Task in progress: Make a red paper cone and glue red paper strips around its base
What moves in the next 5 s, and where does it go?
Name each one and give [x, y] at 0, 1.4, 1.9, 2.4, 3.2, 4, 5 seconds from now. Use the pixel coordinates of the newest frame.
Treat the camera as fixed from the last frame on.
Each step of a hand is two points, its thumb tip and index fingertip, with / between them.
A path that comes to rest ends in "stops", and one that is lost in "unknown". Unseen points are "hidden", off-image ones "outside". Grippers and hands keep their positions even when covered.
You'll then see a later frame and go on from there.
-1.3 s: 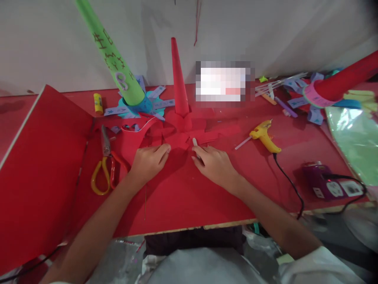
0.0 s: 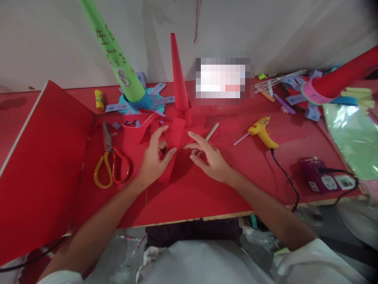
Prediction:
yellow hot glue gun: [262, 130] [262, 127] [260, 128] [267, 119] [225, 147] [211, 159] [211, 158]
long red paper strip: [173, 148] [191, 166] [185, 165] [193, 165] [196, 170] [196, 173] [195, 174]
left hand: [175, 148]/[167, 128] [179, 160]/[188, 157] [179, 160]/[187, 160] [182, 163]/[193, 159] [184, 171]/[196, 169] [181, 172]/[194, 171] [180, 172]/[193, 171]
right hand: [191, 157]/[187, 133] [264, 133]/[268, 132] [262, 139]/[265, 134] [268, 130]/[267, 122] [226, 146]/[224, 143] [213, 152]/[215, 155] [213, 152]/[219, 157]

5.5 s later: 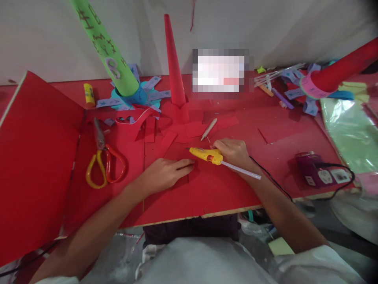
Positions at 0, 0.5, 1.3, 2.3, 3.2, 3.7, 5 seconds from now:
yellow hot glue gun: [209, 155] [210, 155] [214, 155] [215, 154] [213, 156] [233, 142] [242, 124]
right hand: [212, 147]/[216, 153] [213, 149]/[218, 154] [217, 149]/[221, 154] [219, 147]/[224, 154] [213, 149]/[218, 154] [229, 142]/[225, 138] [244, 133]/[245, 122]

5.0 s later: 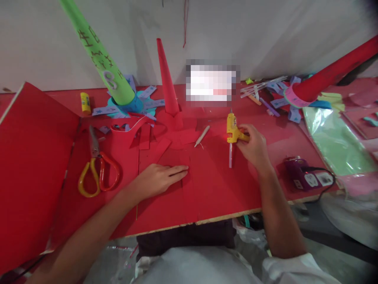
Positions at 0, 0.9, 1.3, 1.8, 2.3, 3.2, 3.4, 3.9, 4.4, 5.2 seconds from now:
yellow hot glue gun: [233, 131] [245, 128] stops
long red paper strip: [187, 176] [185, 180] [187, 182] [186, 183] [189, 188] [189, 179] [189, 179] [187, 182] stops
left hand: [168, 174]/[186, 173] [178, 178]/[190, 175] [188, 198]/[193, 184] [180, 180]/[194, 178] [181, 181]/[192, 179] [189, 191]/[195, 192] [188, 190]/[194, 190] [194, 195]/[195, 186] [196, 202]/[200, 190] [181, 189]/[196, 189]
right hand: [236, 140]/[236, 129] [208, 149]/[199, 156] [202, 153]/[193, 159] [199, 156]/[189, 161] [196, 156]/[188, 162] [196, 152]/[188, 153] [196, 153]/[187, 153] [196, 153]/[188, 153] [195, 153]/[186, 154] [193, 158]/[185, 160]

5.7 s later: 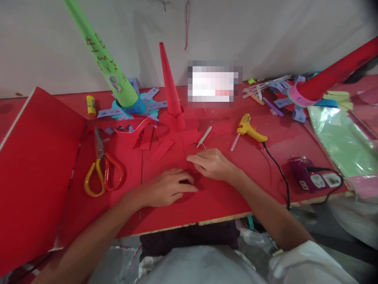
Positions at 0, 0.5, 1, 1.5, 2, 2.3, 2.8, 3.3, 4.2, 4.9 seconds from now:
long red paper strip: [193, 182] [193, 183] [190, 182] [185, 178] [191, 181] [189, 175] [185, 168] [185, 168] [184, 162] [185, 163]
left hand: [185, 189]/[198, 192] [185, 195]/[197, 193] [183, 179]/[188, 180] [180, 180]/[187, 179] [187, 187]/[191, 190] [183, 182]/[189, 183] [182, 166]/[182, 172] [182, 165]/[181, 171] [181, 163]/[177, 172] [184, 164]/[175, 174]
right hand: [195, 160]/[189, 163] [196, 160]/[189, 163] [193, 155]/[191, 159] [180, 169]/[190, 176] [184, 160]/[189, 164] [185, 156]/[192, 162] [182, 160]/[190, 165] [184, 158]/[185, 163] [187, 157]/[186, 159] [187, 157]/[191, 163]

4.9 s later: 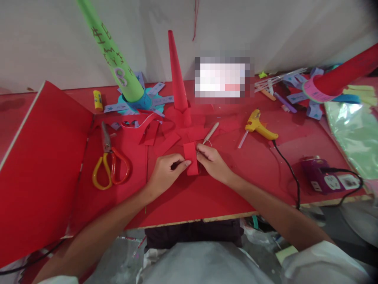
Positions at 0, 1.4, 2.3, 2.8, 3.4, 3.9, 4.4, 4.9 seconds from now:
right hand: [193, 153]/[197, 159] [189, 156]/[197, 162] [197, 147]/[198, 153] [197, 147]/[198, 151] [197, 148]/[199, 152] [190, 155]/[191, 154] [188, 156]/[194, 159] [188, 156]/[194, 159]

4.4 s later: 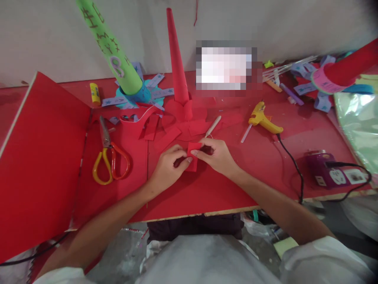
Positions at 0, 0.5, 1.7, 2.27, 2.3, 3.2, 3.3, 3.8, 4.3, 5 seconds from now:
long red paper strip: [193, 156] [193, 156] [196, 147] [189, 141] [189, 141] [186, 139] [186, 139] [185, 141] [191, 148] [189, 148]
left hand: [190, 158]/[187, 164] [190, 157]/[186, 164] [189, 159]/[183, 167] [186, 154]/[182, 162] [186, 154]/[183, 161] [184, 153]/[181, 157] [184, 153]/[180, 158] [184, 154]/[181, 160] [188, 158]/[185, 163] [188, 156]/[184, 163]
right hand: [189, 150]/[195, 154] [189, 150]/[195, 154] [189, 151]/[196, 149] [189, 157]/[194, 160] [190, 157]/[195, 160] [189, 152]/[195, 157] [190, 152]/[195, 156] [189, 154]/[193, 158] [197, 144]/[193, 146] [198, 145]/[192, 142]

